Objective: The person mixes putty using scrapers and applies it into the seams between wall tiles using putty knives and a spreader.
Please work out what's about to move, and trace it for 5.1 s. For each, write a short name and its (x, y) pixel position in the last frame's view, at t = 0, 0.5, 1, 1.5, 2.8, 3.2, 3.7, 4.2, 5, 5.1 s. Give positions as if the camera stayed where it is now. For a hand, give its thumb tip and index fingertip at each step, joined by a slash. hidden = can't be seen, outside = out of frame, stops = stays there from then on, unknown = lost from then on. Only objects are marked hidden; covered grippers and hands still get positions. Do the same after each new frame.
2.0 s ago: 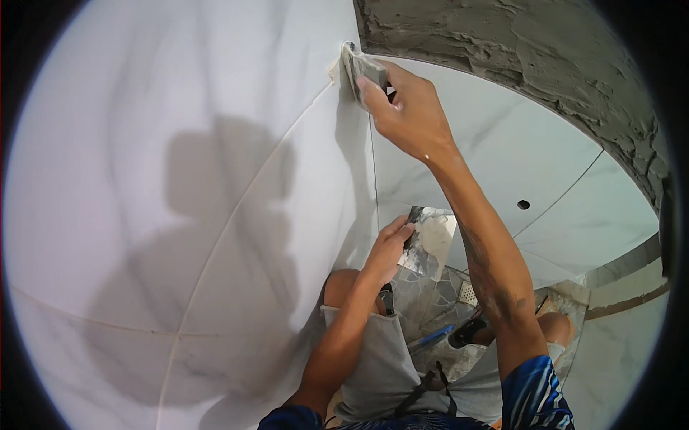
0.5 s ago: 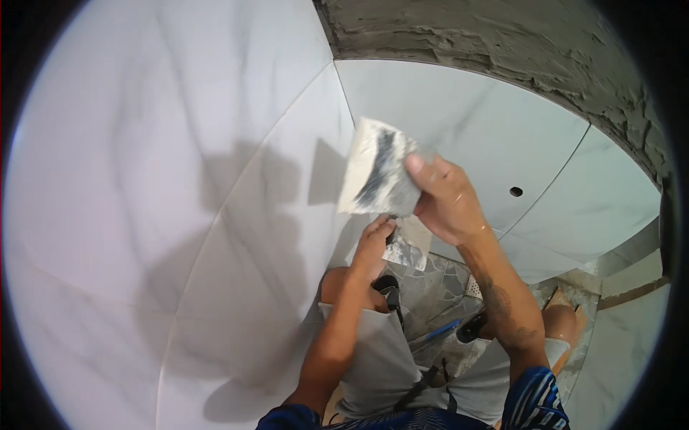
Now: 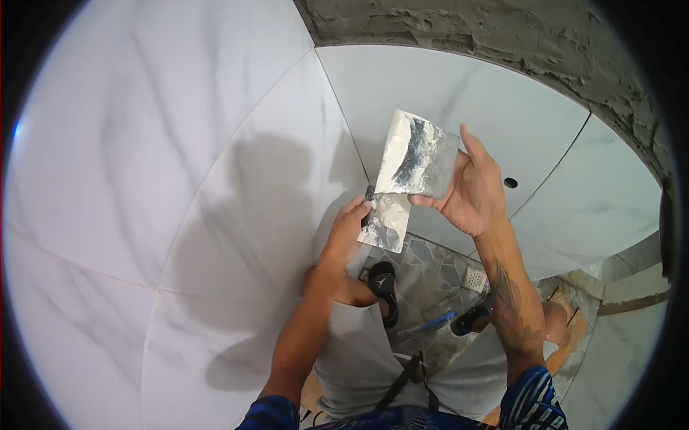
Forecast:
pink and gray rubber spreader: (418, 156) (441, 187) (475, 212) (479, 209) (351, 73) (358, 75) (347, 59) (354, 66) (350, 59) (343, 59)
wide metal putty scraper: (385, 220) (384, 219) (383, 215) (381, 214) (394, 219) (399, 218) (401, 216) (395, 217) stops
left hand: (368, 203)/(378, 198) (369, 203)/(380, 194) (367, 204)/(378, 197) (365, 202)/(375, 195) (375, 204)/(386, 199) stops
right hand: (460, 129)/(416, 133) (486, 188)/(434, 167) (521, 223)/(462, 192) (527, 221)/(468, 193) (368, 92)/(356, 73) (374, 89)/(363, 69) (371, 72)/(358, 55) (375, 81)/(362, 62) (369, 80)/(364, 66) (368, 84)/(364, 68)

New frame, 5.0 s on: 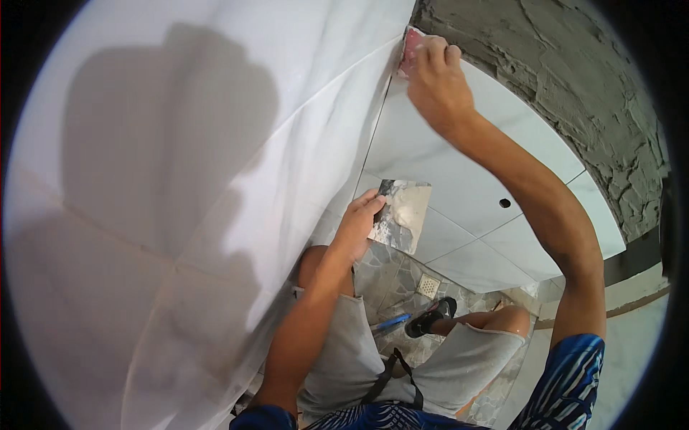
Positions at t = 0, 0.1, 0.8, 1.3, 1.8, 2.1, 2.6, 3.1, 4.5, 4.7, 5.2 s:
pink and gray rubber spreader: (413, 51) (407, 48) (426, 45) (422, 40) (424, 53) (411, 73) (419, 59) (424, 67) (452, 201) (441, 212) (472, 202)
right hand: (424, 77)/(423, 62) (422, 80)/(422, 65) (434, 67)/(436, 51) (431, 64)/(432, 45) (436, 75)/(432, 52) (420, 97)/(420, 78) (427, 80)/(428, 62) (434, 94)/(429, 63) (480, 221)/(459, 199) (476, 231)/(450, 214) (502, 195)/(471, 188)

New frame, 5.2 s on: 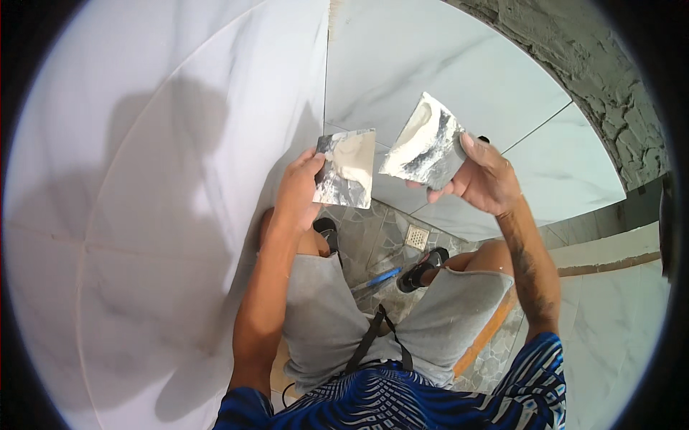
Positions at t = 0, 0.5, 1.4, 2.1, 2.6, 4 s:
pink and gray rubber spreader: (427, 144) (427, 149) (432, 174) (404, 125) (354, 63) (363, 119)
wide metal putty scraper: (346, 169) (343, 170) (308, 216) (310, 232) (313, 250) (314, 234)
left hand: (323, 154)/(336, 148) (320, 157)/(334, 151) (285, 199)/(299, 185) (285, 215)/(297, 198) (286, 232)/(298, 212) (283, 217)/(298, 198)
right hand: (463, 133)/(427, 129) (463, 138)/(418, 130) (483, 188)/(416, 155) (411, 164)/(410, 123) (368, 87)/(356, 62) (377, 121)/(378, 109)

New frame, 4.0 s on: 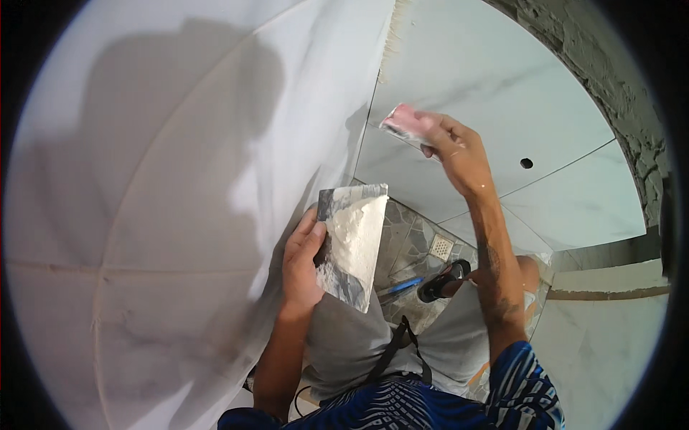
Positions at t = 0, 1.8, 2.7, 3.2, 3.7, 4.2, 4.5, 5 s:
pink and gray rubber spreader: (409, 126) (393, 96) (383, 112) (394, 110) (439, 193) (445, 179) (403, 148) (381, 125)
wide metal putty scraper: (351, 245) (355, 248) (358, 247) (348, 229) (365, 202) (357, 206) (340, 236) (343, 241)
left hand: (320, 225)/(336, 204) (320, 238)/(323, 217) (325, 237)/(331, 214) (319, 223)/(324, 201) (335, 191)/(344, 174) (325, 200)/(328, 178) (310, 231)/(312, 209) (312, 238)/(313, 214)
right hand: (425, 130)/(424, 116) (396, 100)/(406, 94) (385, 117)/(398, 114) (392, 117)/(406, 115) (440, 178)/(442, 176) (445, 178)/(454, 176) (405, 150)/(413, 145) (380, 134)/(394, 133)

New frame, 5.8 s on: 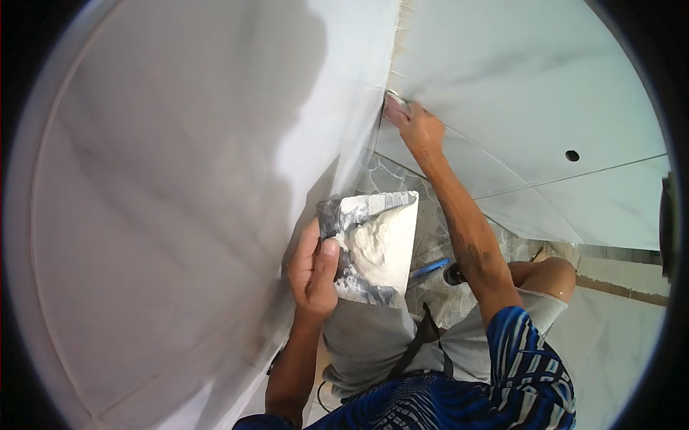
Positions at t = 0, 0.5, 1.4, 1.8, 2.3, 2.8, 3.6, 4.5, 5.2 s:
pink and gray rubber spreader: (395, 107) (412, 118) (519, 127) (443, 144) (388, 114) (465, 139) (508, 231) (532, 215) (512, 215)
wide metal putty scraper: (369, 246) (375, 244) (382, 202) (370, 212) (371, 232) (373, 214) (369, 211) (373, 287) (400, 244)
left hand: (329, 241)/(331, 208) (332, 238)/(334, 207) (344, 196)/(349, 170) (333, 205)/(339, 179) (332, 225)/(337, 199) (337, 203)/(343, 180) (342, 197)/(347, 171) (336, 275)/(345, 246) (364, 224)/(371, 201)
right hand: (397, 111)/(411, 113) (412, 125)/(425, 118) (566, 174)/(510, 122) (450, 155)/(450, 144) (394, 124)/(388, 120) (477, 165)/(477, 135) (537, 238)/(504, 233) (544, 244)/(537, 209) (544, 230)/(530, 218)

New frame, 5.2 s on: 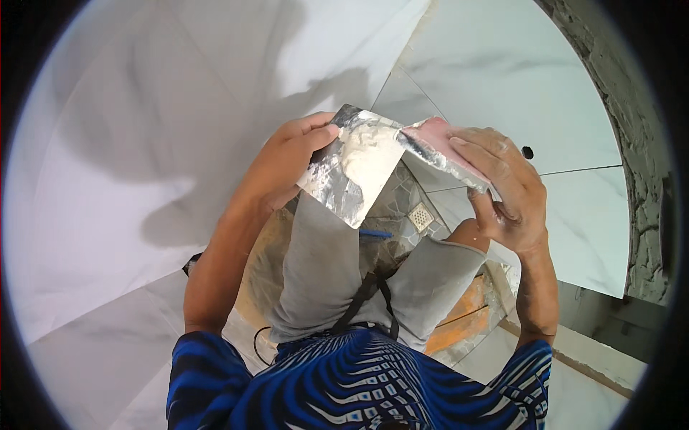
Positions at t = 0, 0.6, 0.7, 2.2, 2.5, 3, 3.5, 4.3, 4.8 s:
pink and gray rubber spreader: (444, 154) (410, 188) (412, 192) (451, 120) (434, 110) (428, 139) (382, 183) (369, 156) (380, 158)
wide metal putty scraper: (354, 163) (358, 169) (361, 171) (262, 269) (261, 270) (263, 274) (267, 268) (263, 238) (268, 197)
left hand: (335, 131)/(347, 126) (346, 132)/(356, 126) (344, 132)/(356, 126) (242, 261)/(250, 262) (241, 264)/(251, 266) (247, 268)/(254, 274) (246, 265)/(258, 268) (242, 241)/(246, 231) (250, 204)/(253, 196)
right hand: (471, 185)/(454, 152) (458, 220)/(426, 187) (464, 222)/(428, 192) (484, 129)/(457, 107) (461, 120)/(438, 102) (451, 137)/(426, 125) (394, 173)/(375, 174) (369, 151)/(361, 150) (377, 154)/(375, 150)

